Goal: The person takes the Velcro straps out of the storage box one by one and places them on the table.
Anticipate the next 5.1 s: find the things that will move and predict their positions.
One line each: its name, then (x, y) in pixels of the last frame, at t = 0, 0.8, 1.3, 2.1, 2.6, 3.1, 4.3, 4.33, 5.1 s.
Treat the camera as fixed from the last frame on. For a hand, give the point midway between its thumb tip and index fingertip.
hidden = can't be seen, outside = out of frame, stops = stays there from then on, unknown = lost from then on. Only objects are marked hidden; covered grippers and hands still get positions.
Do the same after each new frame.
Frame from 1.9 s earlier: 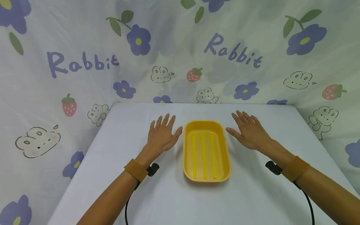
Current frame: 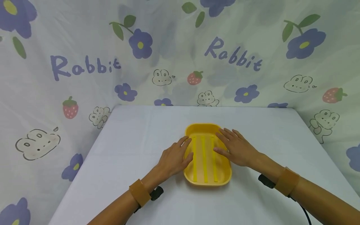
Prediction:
yellow Velcro strap: (214, 160) (214, 160) (214, 160) (214, 160) (215, 159) (216, 160) (212, 160) (212, 160) (216, 152)
left hand: (186, 146) (185, 151) (184, 150) (181, 151) stops
right hand: (210, 142) (206, 155) (208, 162) (207, 164) (206, 166) (208, 168) (206, 164) (206, 163) (207, 153)

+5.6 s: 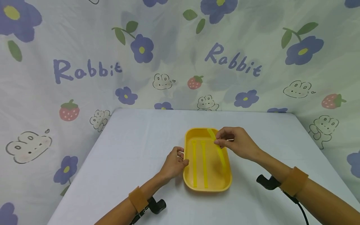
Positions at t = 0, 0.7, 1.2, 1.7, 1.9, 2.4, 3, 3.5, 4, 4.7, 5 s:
yellow Velcro strap: (219, 151) (233, 144) (250, 149) (257, 154) (258, 157) (259, 162) stops
right hand: (210, 143) (227, 131) (243, 136) (250, 142) (251, 145) (252, 151) (255, 154) (254, 155) (254, 155) (245, 145) (236, 139)

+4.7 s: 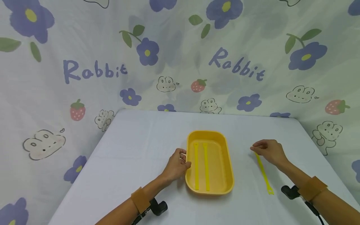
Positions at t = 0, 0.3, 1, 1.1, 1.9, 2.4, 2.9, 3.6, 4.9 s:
yellow Velcro strap: (206, 167) (206, 167) (206, 167) (206, 167) (206, 167) (206, 167) (210, 167) (215, 172) (221, 160)
right hand: (248, 149) (239, 143) (214, 152) (212, 155) (200, 168) (199, 174) (200, 176) (208, 179) (210, 161)

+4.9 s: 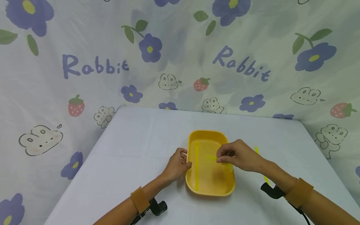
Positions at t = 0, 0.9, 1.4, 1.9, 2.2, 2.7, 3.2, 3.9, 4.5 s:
yellow Velcro strap: (223, 162) (248, 153) (265, 154) (260, 161) (256, 166) (253, 171) (252, 172) (251, 174) (250, 176)
right hand: (212, 163) (237, 141) (256, 143) (252, 152) (250, 156) (248, 160) (247, 163) (246, 164) (244, 165)

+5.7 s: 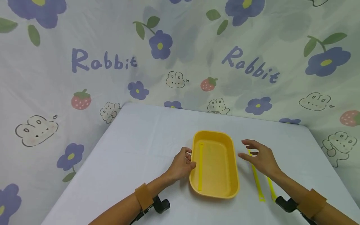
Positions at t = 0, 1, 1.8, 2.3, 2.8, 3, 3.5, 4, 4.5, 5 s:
yellow Velcro strap: (200, 167) (200, 167) (200, 169) (204, 168) (205, 168) (207, 169) (210, 170) (213, 167) (218, 163) (227, 154)
right hand: (236, 149) (199, 167) (193, 173) (195, 175) (196, 175) (197, 176) (199, 177) (203, 168) (209, 153) (221, 142)

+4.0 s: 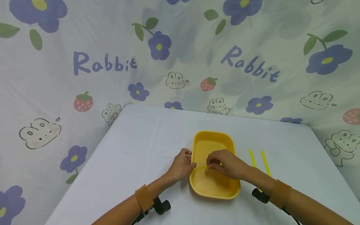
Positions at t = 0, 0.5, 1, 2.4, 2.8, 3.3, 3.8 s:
yellow Velcro strap: (214, 167) (218, 163) (227, 154) (247, 166) (245, 171) (244, 173) (243, 174)
right hand: (202, 169) (208, 154) (221, 143) (243, 158) (240, 163) (238, 166) (239, 166)

